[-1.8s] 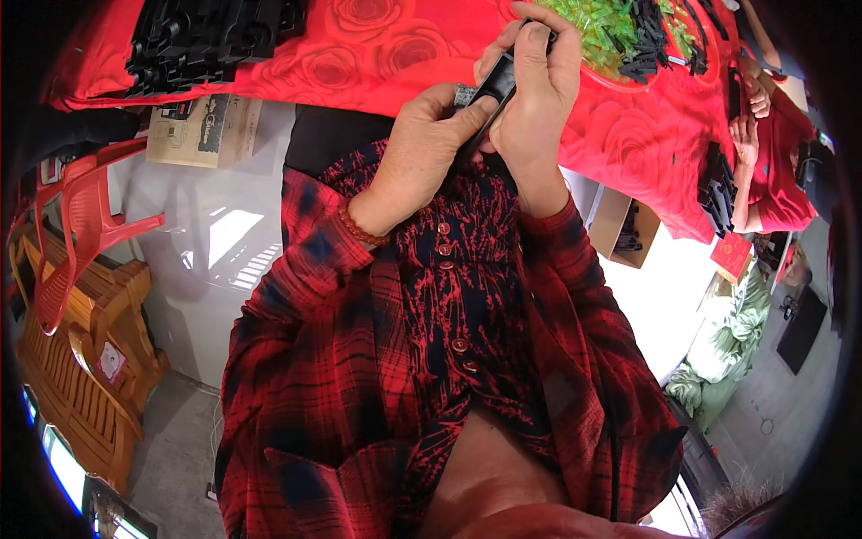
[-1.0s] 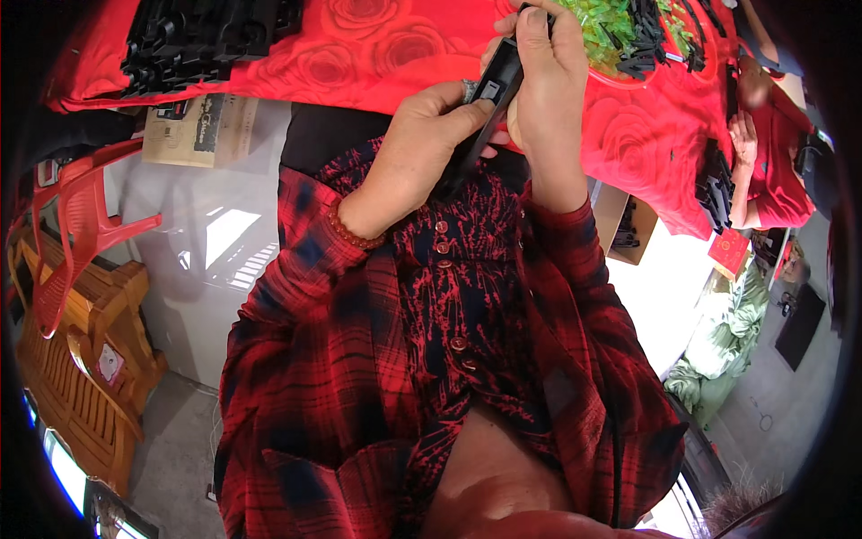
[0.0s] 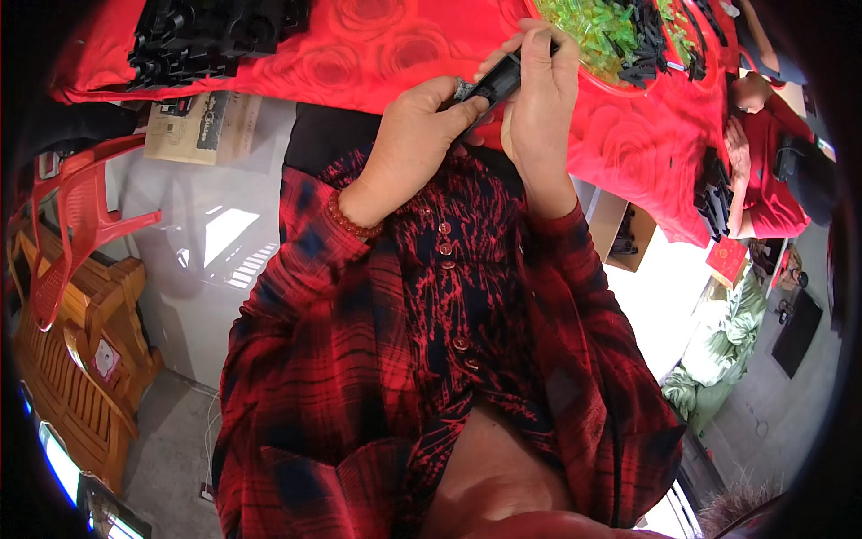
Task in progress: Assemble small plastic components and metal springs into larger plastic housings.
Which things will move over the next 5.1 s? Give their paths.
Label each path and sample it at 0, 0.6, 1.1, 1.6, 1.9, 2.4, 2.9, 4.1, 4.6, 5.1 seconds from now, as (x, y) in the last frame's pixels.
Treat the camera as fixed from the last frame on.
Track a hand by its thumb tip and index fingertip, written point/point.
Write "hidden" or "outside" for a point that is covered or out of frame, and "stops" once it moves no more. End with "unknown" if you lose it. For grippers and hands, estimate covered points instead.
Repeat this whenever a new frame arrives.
long black plastic housing: (485, 94) (456, 71) (448, 44) (455, 46) stops
left hand: (479, 101)/(473, 113) (446, 84)/(439, 94) (440, 56)/(422, 54) (451, 50)/(423, 49) (450, 52)/(425, 47) (451, 50)/(420, 47) (450, 53)/(415, 48) (451, 51)/(418, 45) (448, 51)/(421, 42) (440, 52)/(421, 47)
right hand: (544, 33)/(525, 24) (501, 21)/(488, 14) (495, 4)/outside (564, 11)/(569, 4) (566, 23)/(575, 19) (556, 16)/(558, 7) (480, 37)/(483, 20) (478, 43)/(478, 27) stops

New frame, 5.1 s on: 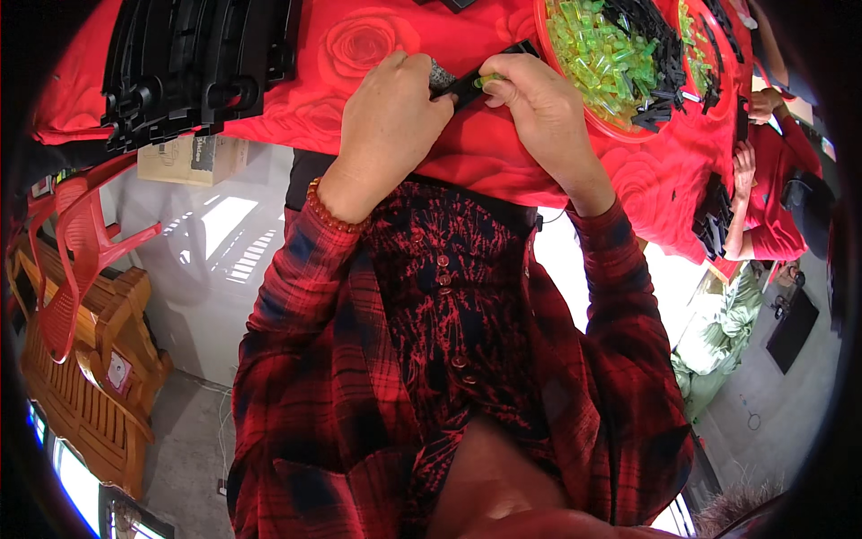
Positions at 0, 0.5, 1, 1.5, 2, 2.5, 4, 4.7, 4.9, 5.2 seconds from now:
long black plastic housing: (461, 90) (462, 90) (455, 92) (457, 92) (463, 94) (450, 101) (454, 92) (458, 89) (453, 90) (435, 79)
left hand: (446, 95)/(424, 87) (447, 99)/(430, 87) (428, 109)/(428, 83) (426, 114)/(437, 75) (423, 113)/(429, 82) (408, 108)/(411, 78) (414, 117)/(418, 91) (440, 96)/(431, 81) (435, 95)/(424, 77) (419, 98)/(410, 90)
right hand: (489, 89)/(490, 70) (488, 91)/(484, 75) (482, 88)/(486, 73) (486, 85)/(490, 67) (606, 62)/(611, 52) (516, 85)/(516, 71) (456, 89)/(482, 81) (677, 72)/(687, 63) (685, 78)/(690, 71) (655, 43)/(666, 46)

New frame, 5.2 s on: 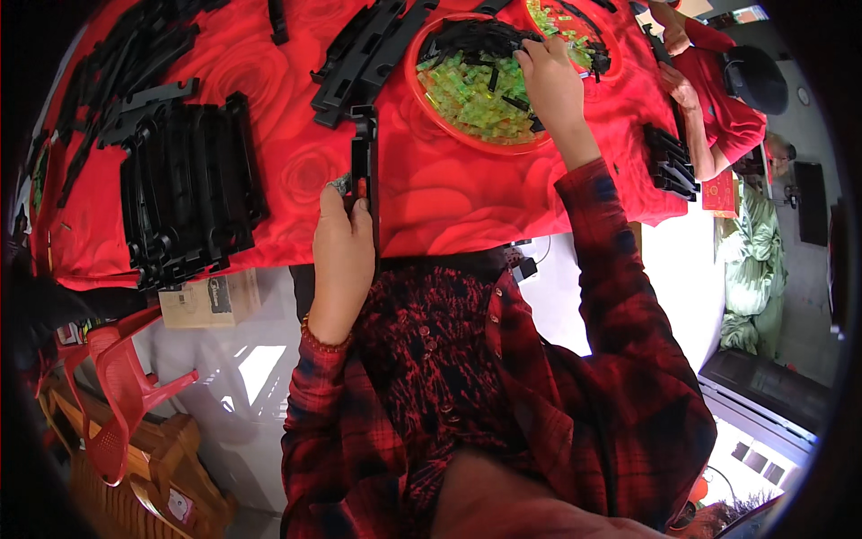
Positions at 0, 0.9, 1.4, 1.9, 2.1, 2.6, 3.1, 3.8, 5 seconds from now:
long black plastic housing: (365, 182) (384, 197) (383, 195) (415, 211) (417, 209) (418, 211) (420, 212) (419, 215) (366, 188)
small yellow-green vial: (361, 187) (382, 197) (378, 197) (413, 210) (414, 209) (416, 211) (417, 211) (418, 214) hidden
left hand: (359, 201)/(352, 198) (384, 213)/(386, 195) (358, 199)/(383, 192) (391, 213)/(415, 211) (392, 211)/(410, 203) (392, 213)/(406, 198) (387, 209)/(411, 203) (392, 210)/(428, 202) (350, 202)/(373, 181)
right hand: (518, 55)/(529, 50) (463, 102)/(465, 94) (425, 161)/(426, 137) (442, 135)/(434, 133) (443, 136)/(437, 123) (446, 136)/(438, 125) (445, 137)/(438, 127) (439, 142)/(432, 133) (387, 240)/(370, 211)

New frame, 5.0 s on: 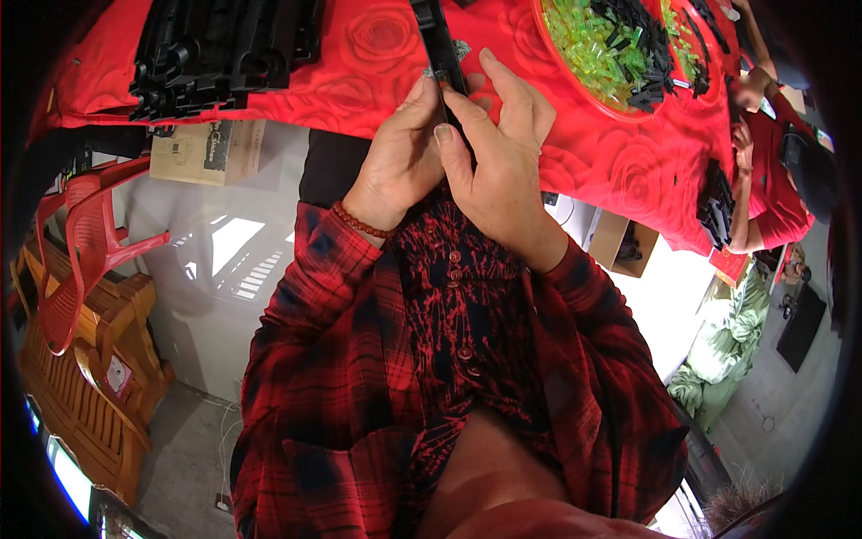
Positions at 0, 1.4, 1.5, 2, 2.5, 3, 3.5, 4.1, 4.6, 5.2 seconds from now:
long black plastic housing: (446, 70) (429, 85) (434, 88) (447, 91) (457, 94) (468, 99) (471, 105) (474, 115) stops
small yellow-green vial: hidden (424, 82) (429, 85) (441, 85) (450, 88) (465, 93) (470, 100) hidden hidden hidden
small black plastic strip: (505, 75) (505, 75) (508, 79) (527, 85) (523, 89) (490, 85) (482, 82) (461, 122) stops
left hand: (417, 80)/(451, 69) (397, 66)/(436, 57) (405, 69)/(446, 61) (420, 77)/(459, 63) (425, 76)/(466, 64) (435, 81)/(484, 80) (444, 86)/(492, 88) (452, 92)/(486, 92) (450, 92)/(485, 94) (454, 95)/(489, 100)
right hand: (449, 131)/(447, 93) (517, 83)/(521, 73) (513, 83)/(521, 76) (549, 85)/(528, 82) (544, 93)/(528, 74) (534, 79)/(525, 64) (520, 78)/(511, 65) (485, 89)/(490, 84) (481, 89)/(489, 88) (488, 89)/(495, 89)

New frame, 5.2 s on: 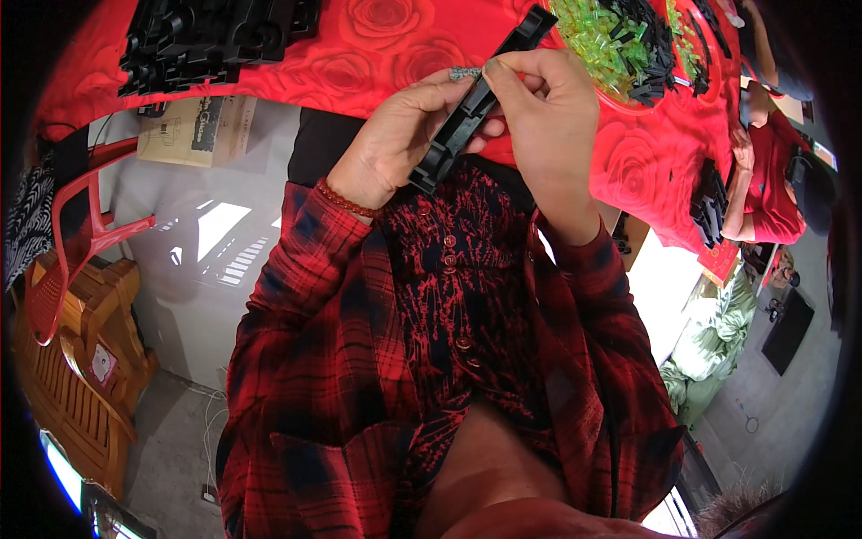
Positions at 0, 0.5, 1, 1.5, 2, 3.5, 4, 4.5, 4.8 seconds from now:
long black plastic housing: (475, 100) (479, 104) (479, 98) (483, 89) (491, 87) (500, 99) (505, 96) stops
left hand: (455, 74)/(490, 81) (473, 81)/(499, 95) (486, 103)/(493, 106) (480, 95)/(491, 97) (486, 102)/(491, 107) (486, 118)/(509, 101) (490, 113)/(498, 115) (496, 104)/(499, 110) (492, 109)/(492, 117)
right hand: (491, 69)/(498, 70) (495, 70)/(501, 77) (494, 73)/(497, 77) (540, 71)/(547, 51) (525, 73)/(535, 45) (534, 78)/(542, 52) (541, 76)/(556, 47) (545, 81)/(558, 54) (538, 81)/(556, 46)

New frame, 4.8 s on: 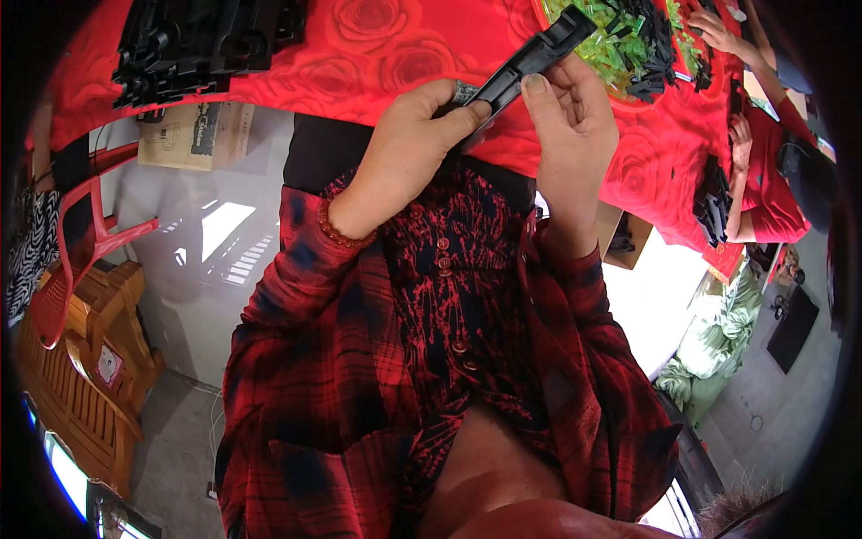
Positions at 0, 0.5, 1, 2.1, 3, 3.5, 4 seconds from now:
long black plastic housing: (497, 92) (491, 91) (487, 91) (457, 114) (427, 101) (430, 103) (438, 103)
left hand: (483, 110)/(484, 117) (475, 110)/(485, 106) (475, 111)/(484, 109) (442, 118)/(435, 99) (386, 23)/(423, 48) (391, 22)/(417, 44) (386, 17)/(416, 55)
right hand: (528, 80)/(548, 43) (525, 72)/(542, 38) (529, 70)/(539, 39) (475, 130)/(477, 101) (468, 117)/(470, 107) (463, 118)/(468, 116) (487, 120)/(473, 113)

